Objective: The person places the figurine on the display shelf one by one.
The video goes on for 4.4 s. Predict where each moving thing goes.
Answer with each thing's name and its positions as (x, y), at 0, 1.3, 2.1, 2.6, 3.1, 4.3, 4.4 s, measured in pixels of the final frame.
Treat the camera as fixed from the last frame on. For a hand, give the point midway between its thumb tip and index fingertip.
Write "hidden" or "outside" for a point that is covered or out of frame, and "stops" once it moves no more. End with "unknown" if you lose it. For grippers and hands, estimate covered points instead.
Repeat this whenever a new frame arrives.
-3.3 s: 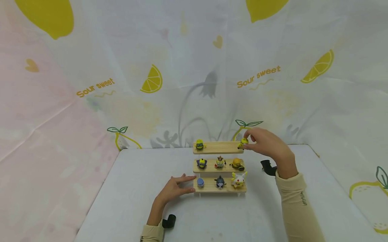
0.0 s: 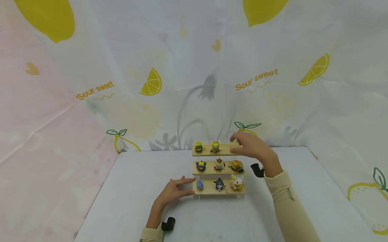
yellow and black minion figurine: (266, 169) (266, 169) (266, 169) (266, 169) (267, 168) (261, 148) (258, 146)
right hand: (228, 148) (260, 165) (267, 168) (266, 169) (267, 167) (260, 146) (258, 144)

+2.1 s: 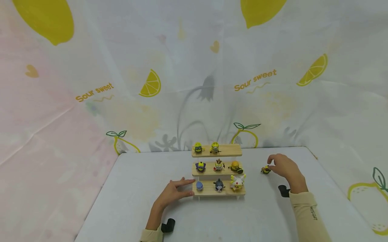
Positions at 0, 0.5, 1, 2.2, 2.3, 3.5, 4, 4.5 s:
yellow and black minion figurine: (266, 169) (266, 170) (266, 169) (260, 148) (257, 146) (234, 143) (232, 146) (232, 146)
right hand: (267, 168) (266, 169) (266, 167) (260, 146) (258, 144) (231, 140) stops

